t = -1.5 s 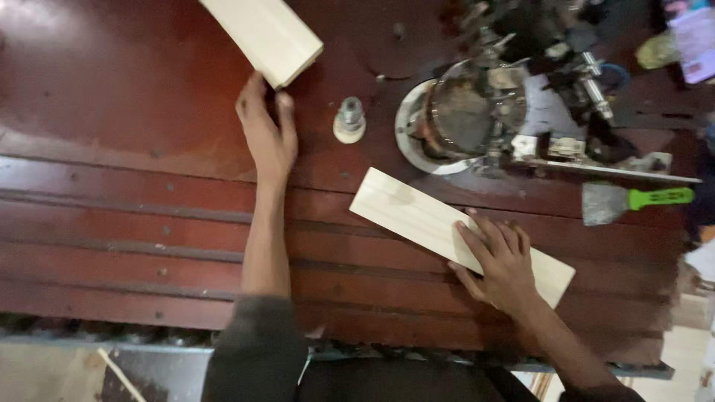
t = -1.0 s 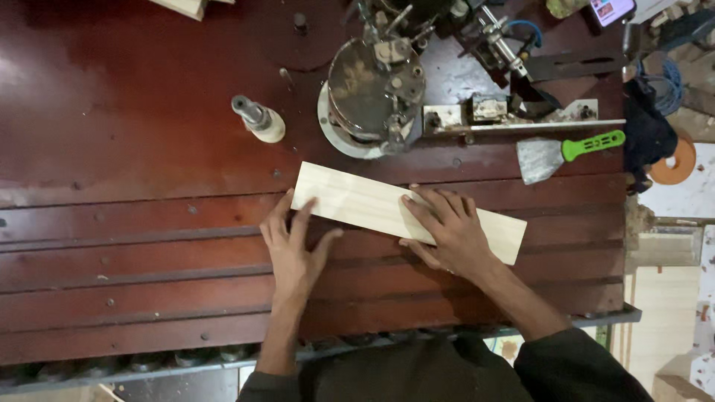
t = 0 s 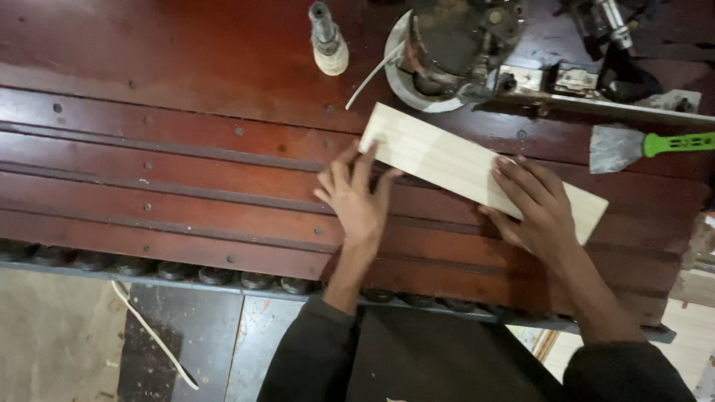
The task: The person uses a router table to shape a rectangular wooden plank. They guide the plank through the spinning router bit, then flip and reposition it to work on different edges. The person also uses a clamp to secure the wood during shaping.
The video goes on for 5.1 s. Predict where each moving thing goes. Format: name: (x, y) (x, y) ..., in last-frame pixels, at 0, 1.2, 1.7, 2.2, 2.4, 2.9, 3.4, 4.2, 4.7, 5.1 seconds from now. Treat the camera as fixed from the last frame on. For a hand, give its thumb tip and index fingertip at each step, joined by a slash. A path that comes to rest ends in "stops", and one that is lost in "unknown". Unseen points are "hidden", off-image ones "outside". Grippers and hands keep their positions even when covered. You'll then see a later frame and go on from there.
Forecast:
pale rectangular wooden plank: (480, 173) (395, 257) (555, 233) (556, 213) stops
thin cream edge banding strip: (374, 74) (305, 135) hidden hidden hidden hidden hidden hidden hidden hidden
left hand: (395, 172)/(372, 143) (248, 195)/(246, 194) unknown
right hand: (481, 206)/(493, 170) (413, 287)/(405, 258) (554, 269)/(570, 247) (533, 241)/(547, 218) (487, 239)/(493, 219) (481, 238)/(494, 241) (497, 263)/(510, 264) (497, 259)/(509, 263) (506, 260)/(519, 256) (505, 254)/(520, 247)

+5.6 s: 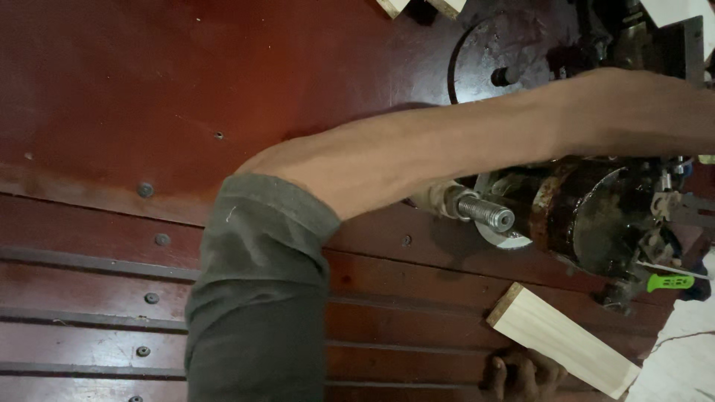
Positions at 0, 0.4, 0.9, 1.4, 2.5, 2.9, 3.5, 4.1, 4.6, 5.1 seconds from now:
pale rectangular wooden plank: (565, 339) (565, 339) (565, 339) (567, 346) (555, 342) (547, 326) (410, 245) (243, 272) (290, 359) outside
thin cream edge banding strip: hidden hidden hidden hidden hidden (434, 196) (398, 198) (258, 221) (343, 189) (398, 262)
left hand: (687, 122)/outside (694, 147)/(670, 142) (590, 61)/(621, 50) (486, 65)/(510, 9) (477, 316)/(476, 292) (463, 302)/(459, 278) (304, 203)/(290, 165) (137, 314)/(102, 308) (288, 360)/(219, 379) (342, 391)/outside
right hand: (502, 351)/(519, 344) (500, 350)/(521, 342) (509, 350)/(534, 339) (496, 344)/(518, 324) (535, 355)/(560, 336) (532, 336)/(555, 317) (407, 289)/(429, 262) (303, 277)/(291, 250) outside/(288, 397) outside

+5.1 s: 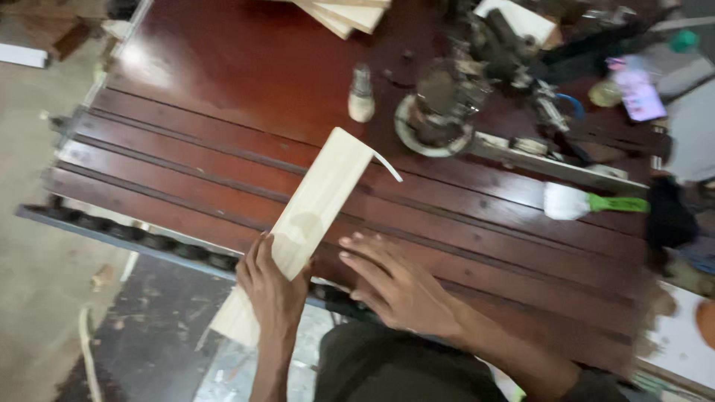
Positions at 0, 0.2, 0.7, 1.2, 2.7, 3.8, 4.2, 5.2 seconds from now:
pale rectangular wooden plank: (295, 232) (416, 298) (566, 303) (582, 325) (603, 326) (556, 318) (585, 321) (586, 325)
thin cream edge banding strip: (338, 130) (412, 280) (544, 292) (553, 315) (589, 322) (555, 321) (563, 314) (583, 329)
left hand: (313, 264)/(271, 239) (413, 310)/(420, 304) (696, 332)/(693, 270) (501, 255)/(492, 225) (545, 262)/(531, 227) (536, 258)/(509, 220) (526, 275)/(512, 227) (565, 287)/(528, 229)
right hand: (353, 299)/(343, 254) (473, 320)/(467, 252) (630, 339)/(621, 308) (576, 325)/(603, 266) (573, 330)/(572, 288) (578, 340)/(570, 294) (557, 343)/(567, 278) (639, 315)/(654, 308)

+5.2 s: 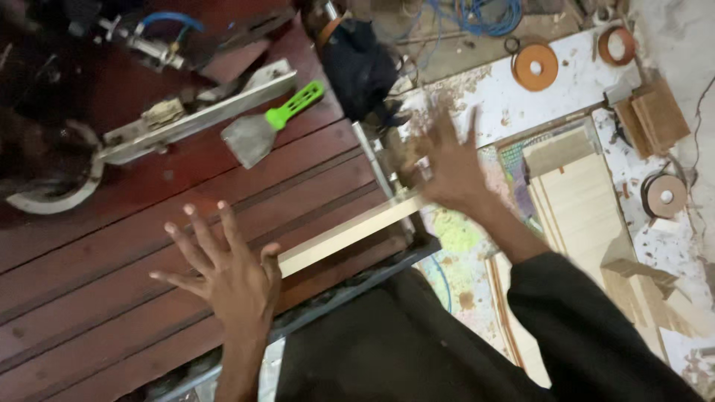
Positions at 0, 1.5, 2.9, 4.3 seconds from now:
pale rectangular wooden plank: (346, 234) (341, 248) (329, 243) (348, 233)
thin cream edge banding strip: (346, 239) (374, 240) (332, 249) (357, 238)
left hand: (284, 236)/(225, 200) (367, 241)/(367, 226) (312, 278)/(294, 255) (236, 252)/(216, 221)
right hand: (393, 177)/(402, 159) (407, 205)/(369, 187) (365, 192)/(364, 139) (295, 306)/(271, 230)

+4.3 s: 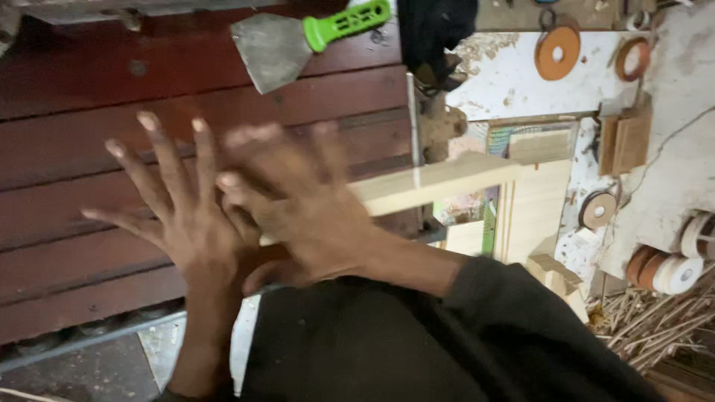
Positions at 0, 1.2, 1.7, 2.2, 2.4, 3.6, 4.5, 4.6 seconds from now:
pale rectangular wooden plank: (369, 198) (357, 202) (374, 197) (381, 206) (374, 204) (361, 192) stops
thin cream edge banding strip: (378, 205) (351, 210) (348, 208) (431, 208) (422, 204) (315, 209) (359, 208) (364, 204)
left hand: (233, 186)/(208, 138) (251, 165)/(211, 115) (284, 173)/(228, 113) (269, 175)/(236, 119) (279, 150)/(183, 90) (413, 170)/(392, 90) (261, 167)/(197, 120) (368, 157)/(266, 73)
right hand: (294, 264)/(281, 171) (340, 239)/(334, 166) (338, 237)/(313, 177) (329, 236)/(307, 187) (351, 220)/(317, 193) (399, 198)/(379, 178) (367, 229)/(349, 184) (414, 206)/(395, 180)

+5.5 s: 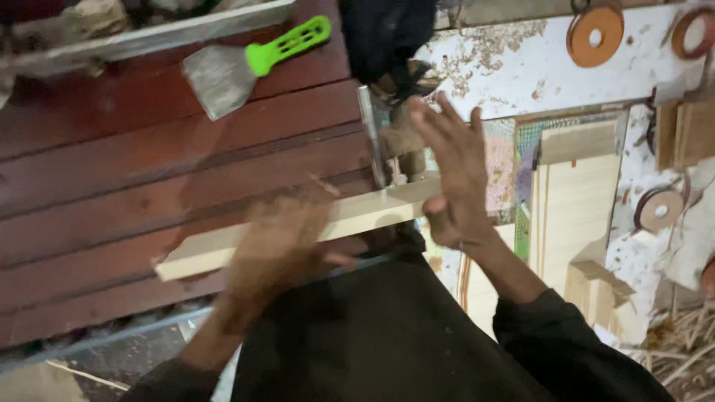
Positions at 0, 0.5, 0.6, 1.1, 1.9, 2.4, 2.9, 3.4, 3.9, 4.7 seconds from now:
pale rectangular wooden plank: (318, 223) (309, 232) (320, 228) (300, 225) (314, 214) (305, 222) (337, 204) (325, 166) (313, 177) (179, 262)
thin cream edge banding strip: (330, 231) (318, 243) (333, 237) (310, 233) (259, 229) (300, 229) (338, 206) (325, 166) (313, 177) outside
left hand: (327, 249)/(293, 188) (302, 240)/(308, 221) (300, 236)/(308, 219) (299, 244)/(298, 223) (359, 231)/(340, 178) (207, 201)/(176, 144) (185, 182)/(148, 131) (522, 189)/(563, 134) (421, 152)/(399, 93) outside
right hand: (447, 204)/(427, 127) (453, 144)/(373, 169) (465, 153)/(380, 163) (463, 132)/(381, 160) (372, 220)/(368, 163) (289, 277)/(272, 187) (433, 185)/(449, 163) (427, 155)/(434, 138) (420, 149)/(424, 127) (217, 289)/(183, 223)

